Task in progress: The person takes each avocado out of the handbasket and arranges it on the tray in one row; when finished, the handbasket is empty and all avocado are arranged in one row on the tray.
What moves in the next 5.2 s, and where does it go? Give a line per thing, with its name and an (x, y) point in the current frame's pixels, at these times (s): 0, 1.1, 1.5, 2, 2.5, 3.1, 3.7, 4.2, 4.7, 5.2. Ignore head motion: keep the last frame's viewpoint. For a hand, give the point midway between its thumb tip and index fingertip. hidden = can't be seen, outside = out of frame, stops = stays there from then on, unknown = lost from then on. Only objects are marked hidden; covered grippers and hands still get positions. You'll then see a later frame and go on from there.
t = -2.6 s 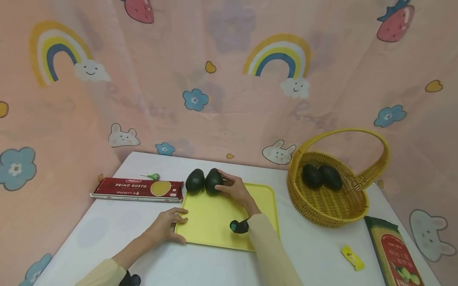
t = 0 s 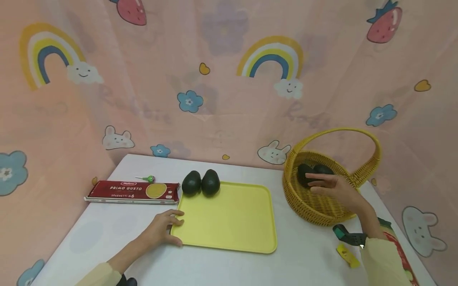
dark green avocado: (306, 176) (306, 176) (298, 174) (299, 175) (302, 179) (305, 184) (306, 185) (307, 185) (299, 189) (276, 193)
right hand: (313, 181) (318, 171) (307, 170) (306, 169) (310, 172) (312, 179) (315, 181) (316, 180) (308, 185) (285, 190)

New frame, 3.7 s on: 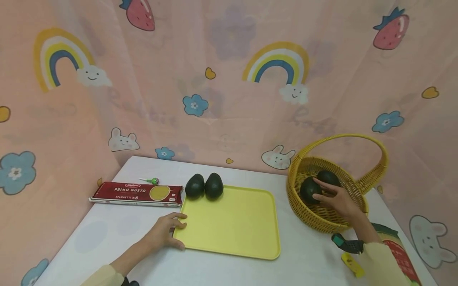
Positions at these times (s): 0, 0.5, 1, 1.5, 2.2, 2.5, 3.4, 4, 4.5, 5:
dark green avocado: (311, 191) (312, 191) (304, 194) (280, 198) (254, 199) (249, 197) (241, 188) (236, 188) stops
right hand: (320, 187) (321, 186) (312, 191) (289, 195) (263, 194) (258, 192) (247, 185) (243, 184) stops

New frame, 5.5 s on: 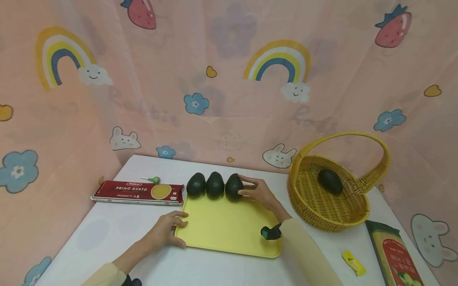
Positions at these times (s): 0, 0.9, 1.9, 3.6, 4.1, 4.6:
right hand: (244, 183) (267, 193) (326, 180) unknown

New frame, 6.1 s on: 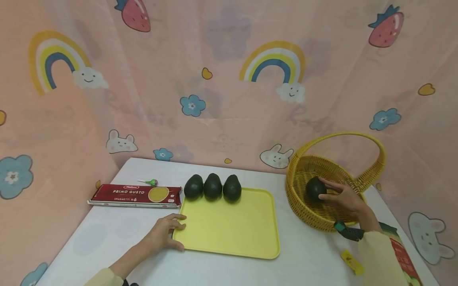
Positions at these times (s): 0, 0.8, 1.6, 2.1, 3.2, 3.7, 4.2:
dark green avocado: (316, 190) (315, 190) (305, 195) (288, 199) (256, 196) (255, 190) hidden
right hand: (325, 187) (325, 188) (315, 194) (298, 199) (265, 194) (263, 188) unknown

